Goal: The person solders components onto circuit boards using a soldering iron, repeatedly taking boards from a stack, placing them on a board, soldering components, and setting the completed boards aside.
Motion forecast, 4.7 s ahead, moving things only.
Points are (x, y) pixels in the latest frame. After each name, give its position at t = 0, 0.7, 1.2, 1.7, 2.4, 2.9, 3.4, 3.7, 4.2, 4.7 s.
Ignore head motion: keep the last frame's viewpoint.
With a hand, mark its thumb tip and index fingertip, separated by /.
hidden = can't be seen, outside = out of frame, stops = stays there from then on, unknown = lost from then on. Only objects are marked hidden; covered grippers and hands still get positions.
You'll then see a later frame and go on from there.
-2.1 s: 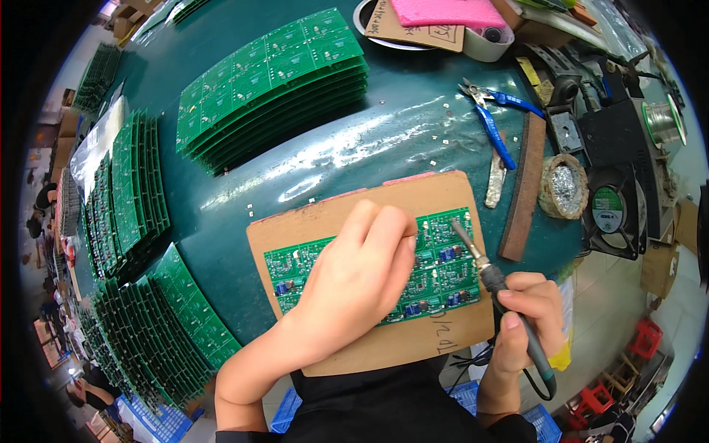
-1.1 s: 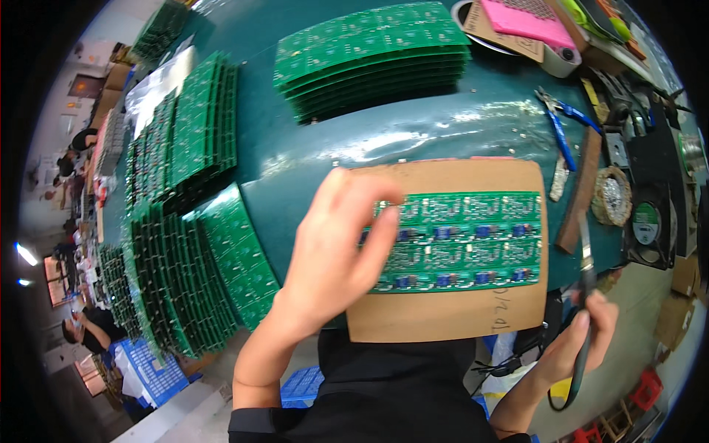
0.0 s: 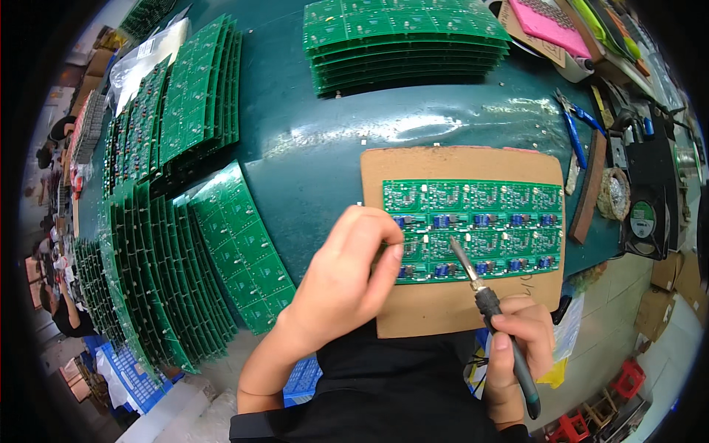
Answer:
soldering iron: (487, 302) (522, 300) (525, 298) (522, 294) (550, 294) (543, 289) (571, 286) (566, 286) (620, 271) (613, 293)
green circuit board panel: (474, 230) (474, 230) (474, 230) (474, 230) (474, 230) (474, 230) (474, 230) (474, 230) (477, 226) (273, 235)
left hand: (396, 247)/(397, 241) (439, 244)/(446, 235) (463, 242)/(468, 234) (460, 243)/(469, 235) (489, 241)/(498, 236) (492, 245)/(501, 240) (518, 241)/(527, 234) (522, 241)/(529, 235) (474, 194)/(482, 179) (260, 294)/(238, 295)
right hand: (489, 332)/(495, 314) (523, 328)/(529, 310) (526, 321)/(532, 306) (534, 315)/(537, 300) (558, 315)/(559, 304) (548, 308)/(553, 294) (577, 305)/(578, 296) (573, 306)/(574, 297) (610, 277)/(618, 259) (607, 289)/(601, 267)

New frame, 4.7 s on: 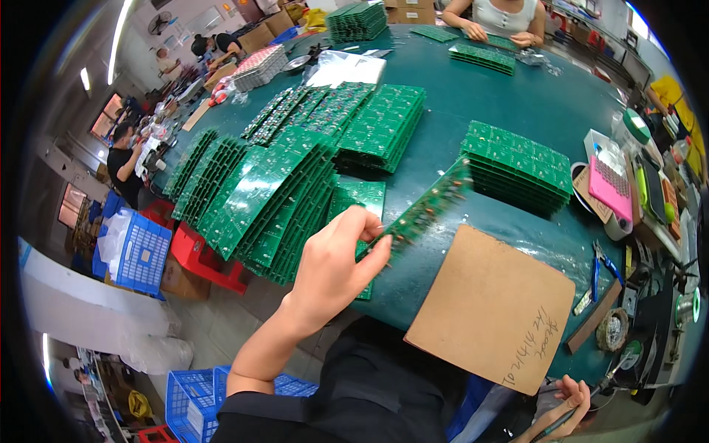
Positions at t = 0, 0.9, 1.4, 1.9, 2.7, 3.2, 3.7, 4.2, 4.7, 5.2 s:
soldering iron: (585, 401) (561, 380) (559, 381) (560, 375) (562, 373) (564, 382) (615, 369) (643, 294) (587, 163) (582, 177)
cardboard-backed red foam pad: (493, 307) (493, 303) (495, 304) (493, 304) (492, 304) (493, 306) (513, 309) (544, 241) (514, 134) (517, 151)
green circuit board panel: (415, 216) (352, 232) (359, 230) (362, 239) (362, 239) (356, 236) stops
left hand: (384, 240)/(377, 229) (375, 246)/(376, 233) (400, 239)/(381, 218) (384, 259)/(352, 215) (388, 247)/(342, 215) (388, 261)/(374, 233) (382, 284)/(402, 274) (426, 176)/(452, 186) (461, 112)/(458, 114) (468, 136)/(465, 136)
right hand: (580, 394)/(581, 379) (559, 366)/(561, 354) (554, 369)/(556, 358) (553, 368)/(555, 357) (555, 366)/(555, 357) (528, 388)/(546, 385) (585, 380)/(593, 365) (605, 295)/(623, 306) (574, 151)/(590, 144) (566, 169)/(581, 163)

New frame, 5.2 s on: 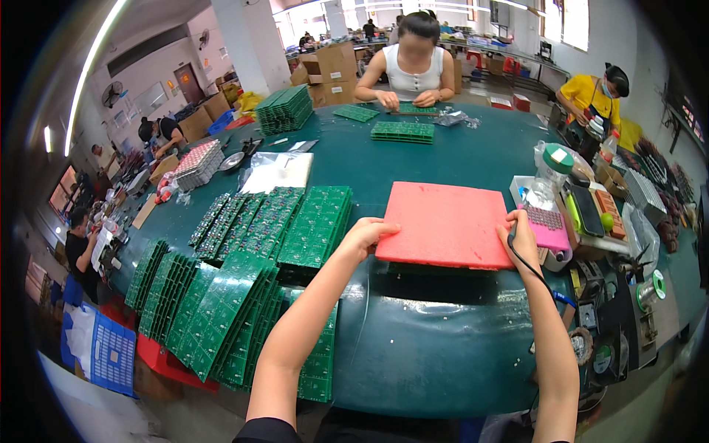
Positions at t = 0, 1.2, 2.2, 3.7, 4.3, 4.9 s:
soldering iron: (514, 230) (522, 366) (438, 376) (458, 378) (460, 378) (569, 393)
cardboard-backed red foam pad: (448, 225) (455, 380) stops
left hand: (399, 227)/(397, 225) (381, 366)/(400, 365) (397, 342)/(399, 338) (428, 351)/(431, 344) (422, 351)/(424, 345) (423, 351)/(426, 345)
right hand: (497, 228)/(510, 218) (516, 390)/(517, 386) (442, 395)/(446, 377) (465, 395)/(467, 381) (466, 393)/(469, 379) (562, 387)/(569, 374)

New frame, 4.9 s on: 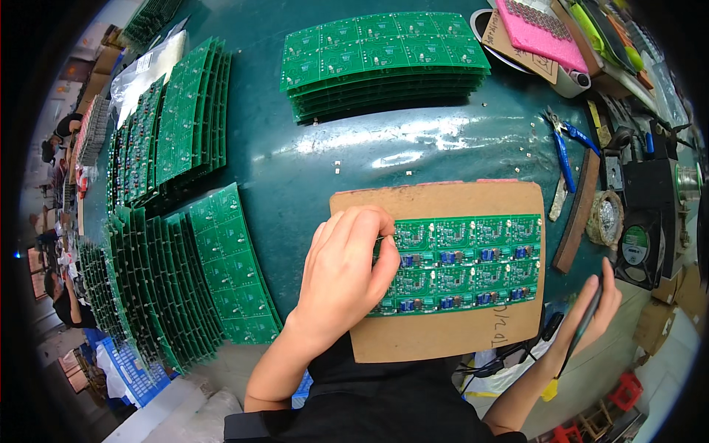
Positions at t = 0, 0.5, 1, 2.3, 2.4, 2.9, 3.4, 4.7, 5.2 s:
soldering iron: (598, 290) (494, 285) (484, 278) (561, 274) (609, 264) (562, 280) (547, 271) (434, 341) (399, 327)
short piece of solder wire: (388, 236) (421, 235) (437, 225) hidden hidden (495, 248) hidden hidden hidden
left hand: (382, 240)/(382, 232) (420, 243)/(421, 227) (429, 231)/(430, 223) (465, 232)/(468, 226) (461, 234)/(464, 229) (489, 252)/(492, 242) (501, 223)/(497, 215) (333, 290)/(335, 288) (345, 276)/(344, 274)
right hand: (590, 279)/(599, 260) (506, 316)/(508, 295) (491, 305)/(496, 285) (571, 299)/(574, 283) (596, 286)/(602, 271) (572, 312)/(571, 291) (555, 294)/(554, 279) (441, 365)/(451, 347) (407, 349)/(411, 333)

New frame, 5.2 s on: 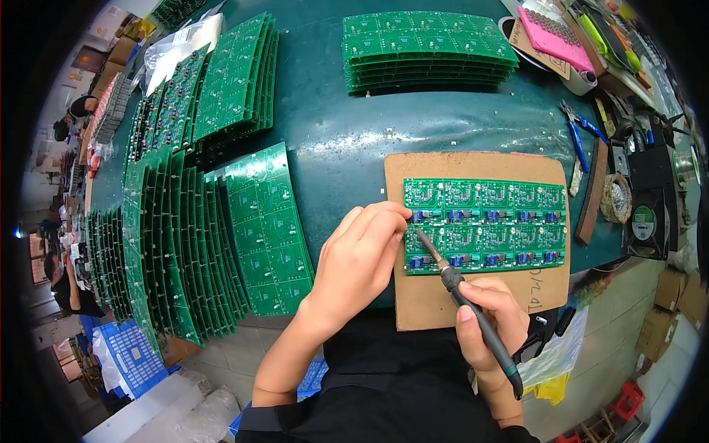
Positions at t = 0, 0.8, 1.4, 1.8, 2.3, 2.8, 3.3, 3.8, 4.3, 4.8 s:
soldering iron: (453, 281) (489, 283) (525, 282) (538, 282) (549, 277) (574, 278) (572, 274) (627, 253) (574, 257) (583, 250)
green circuit board panel: (487, 226) (487, 226) (487, 226) (487, 226) (487, 226) (487, 226) (487, 226) (487, 226) (499, 227) (260, 226)
left hand: (395, 236)/(398, 230) (437, 235)/(441, 230) (470, 236)/(474, 228) (474, 235)/(480, 228) (505, 235)/(510, 228) (530, 238)/(536, 229) (534, 233)/(537, 229) (531, 236)/(537, 233) (468, 191)/(464, 184) (286, 253)/(284, 265)
right hand: (460, 306)/(466, 286) (493, 307)/(502, 286) (529, 306)/(537, 285) (540, 309)/(550, 288) (553, 302)/(559, 283) (579, 304)/(584, 286) (579, 298)/(582, 281) (616, 265)/(622, 250) (559, 255)/(567, 247) (573, 243)/(575, 239)

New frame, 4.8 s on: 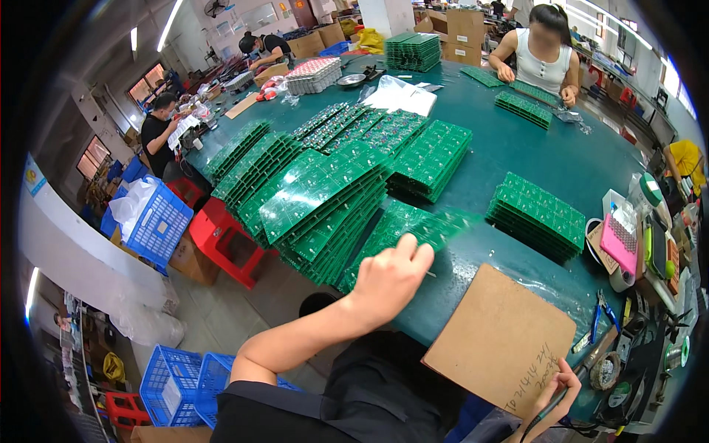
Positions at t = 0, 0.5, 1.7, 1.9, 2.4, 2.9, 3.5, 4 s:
soldering iron: (563, 388) (554, 398) (590, 229) (592, 234) (644, 292) (573, 360) (586, 362) (498, 330)
cardboard-backed red foam pad: (504, 339) (501, 337) (538, 206) (541, 209) (570, 219) (505, 348) (504, 341) (504, 341)
green circuit board panel: (421, 238) (389, 244) (408, 251) stops
green circuit board panel: (541, 205) (541, 205) hidden hidden hidden (512, 335) stops
short piece of solder wire: (430, 274) hidden hidden hidden hidden hidden hidden (473, 293)
left hand: (413, 263)/(414, 264) (415, 269)/(411, 261) (500, 184)/(499, 181) (501, 186)/(499, 183) (506, 211)/(509, 180) (452, 301)/(466, 305) (467, 276)/(472, 277) (468, 292)/(468, 286)
right hand: (558, 380)/(561, 377) (531, 401)/(539, 401) (585, 226)/(594, 219) (584, 230)/(594, 222) (617, 276)/(631, 260) (554, 376)/(558, 375) (559, 383)/(568, 369) (498, 350)/(504, 336)

